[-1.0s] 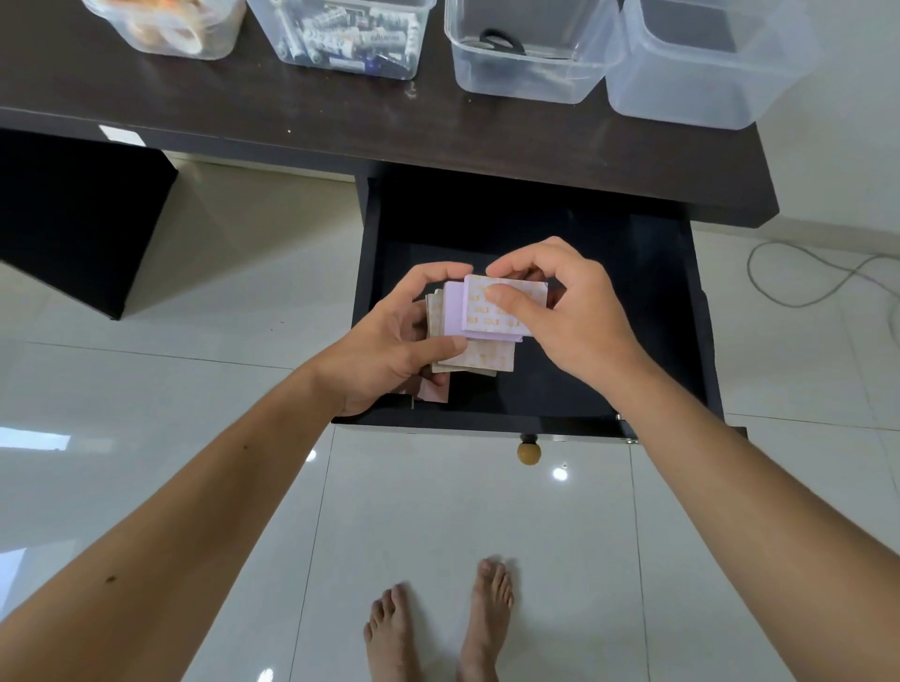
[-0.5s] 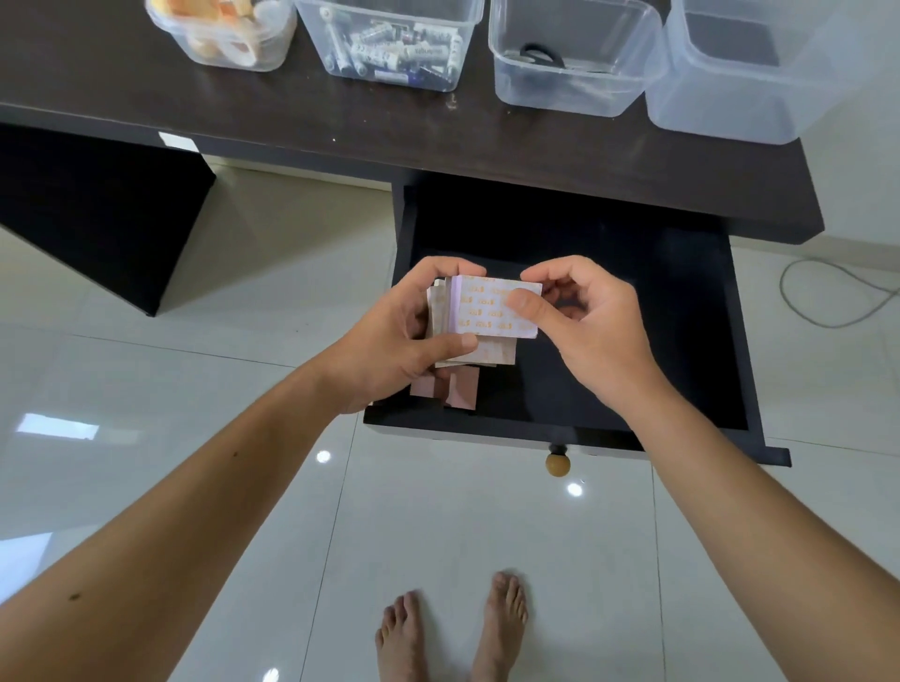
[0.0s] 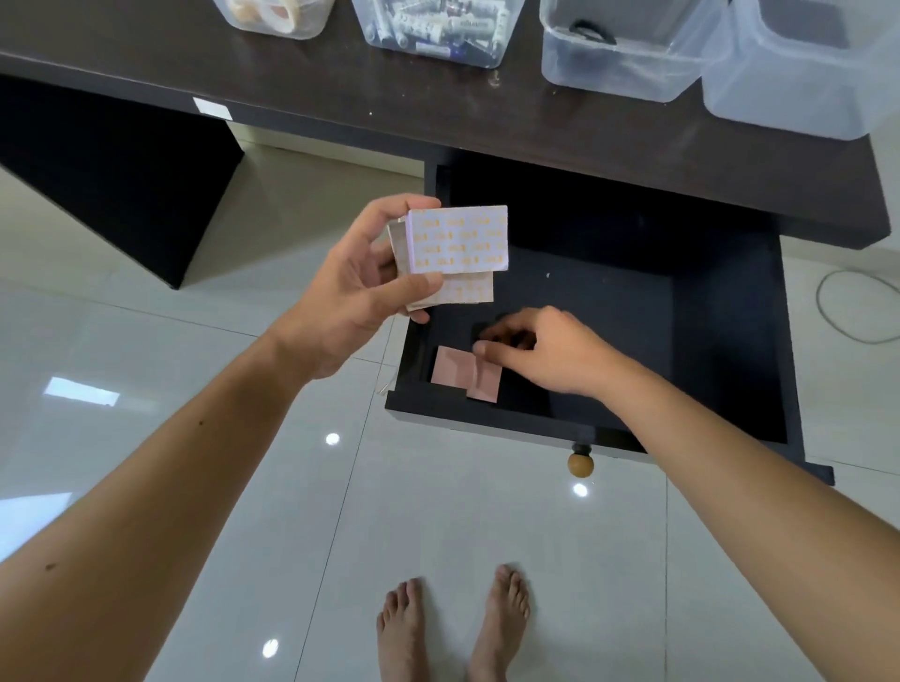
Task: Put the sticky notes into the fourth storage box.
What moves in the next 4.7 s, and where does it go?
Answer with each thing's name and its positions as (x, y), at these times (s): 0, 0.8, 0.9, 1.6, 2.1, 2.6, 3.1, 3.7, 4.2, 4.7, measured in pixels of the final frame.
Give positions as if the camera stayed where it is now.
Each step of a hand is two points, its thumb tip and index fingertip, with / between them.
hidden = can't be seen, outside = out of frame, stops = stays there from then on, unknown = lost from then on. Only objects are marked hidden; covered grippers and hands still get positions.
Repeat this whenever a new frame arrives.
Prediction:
stack of pale and purple sticky notes: (450, 256) (457, 262) (475, 267) (612, 301) (812, 170) outside (820, 61) (794, 84) (809, 69) (802, 69)
pink sticky note pad: (467, 373) (567, 312) (617, 271) (669, 253) outside outside outside (832, 18) (844, 7) (832, 16)
left hand: (435, 284)/(429, 219) (447, 288)/(439, 223) (460, 293)/(459, 228) (616, 303)/(617, 227) outside/(803, 46) outside outside/(829, 4) (797, 17)/(778, 37) outside (839, 57)/outside
right hand: (477, 344)/(478, 338) (589, 309)/(576, 292) (638, 273)/(625, 252) (672, 247)/(665, 223) (893, 110)/(854, 103) outside outside/(845, 23) (844, 17)/(840, 55) outside/(856, 32) outside

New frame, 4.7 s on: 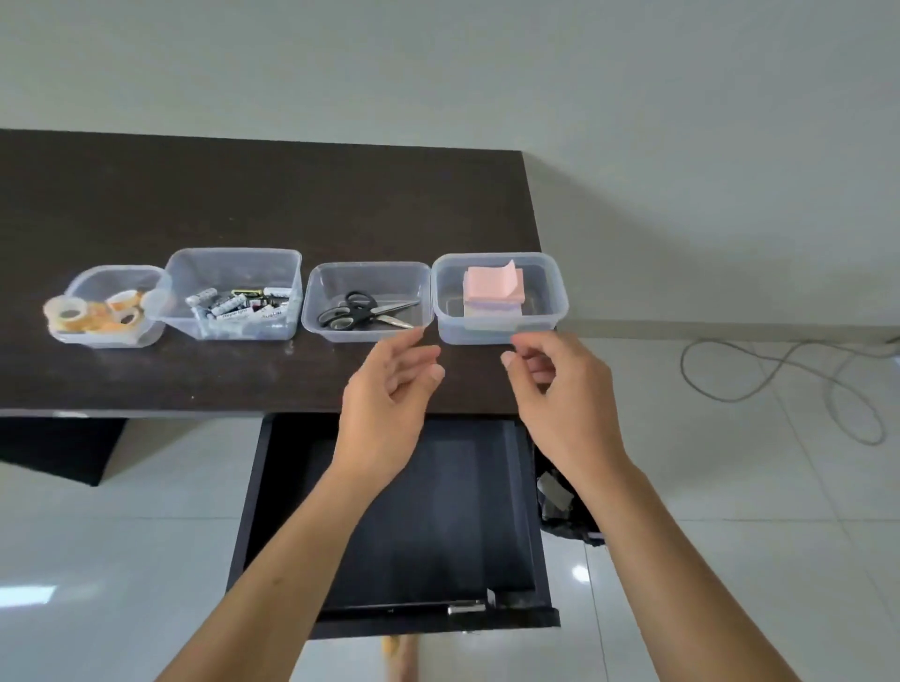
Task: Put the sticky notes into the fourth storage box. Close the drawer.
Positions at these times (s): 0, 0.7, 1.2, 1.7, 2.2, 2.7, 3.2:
black drawer with wooden knob: (401, 523) (398, 493) (396, 495) (396, 444) (398, 435) stops
left hand: (434, 370)/(421, 333) (321, 668)/(314, 621) (314, 610)/(313, 588) (334, 465)/(310, 403) (332, 406)/(312, 388) (346, 409)/(317, 395) (353, 399)/(333, 390)
right hand: (513, 352)/(514, 342) (423, 661)/(448, 606) (423, 608)/(435, 588) (423, 464)/(458, 397) (432, 408)/(457, 376) (414, 411)/(452, 384) (412, 407)/(443, 405)

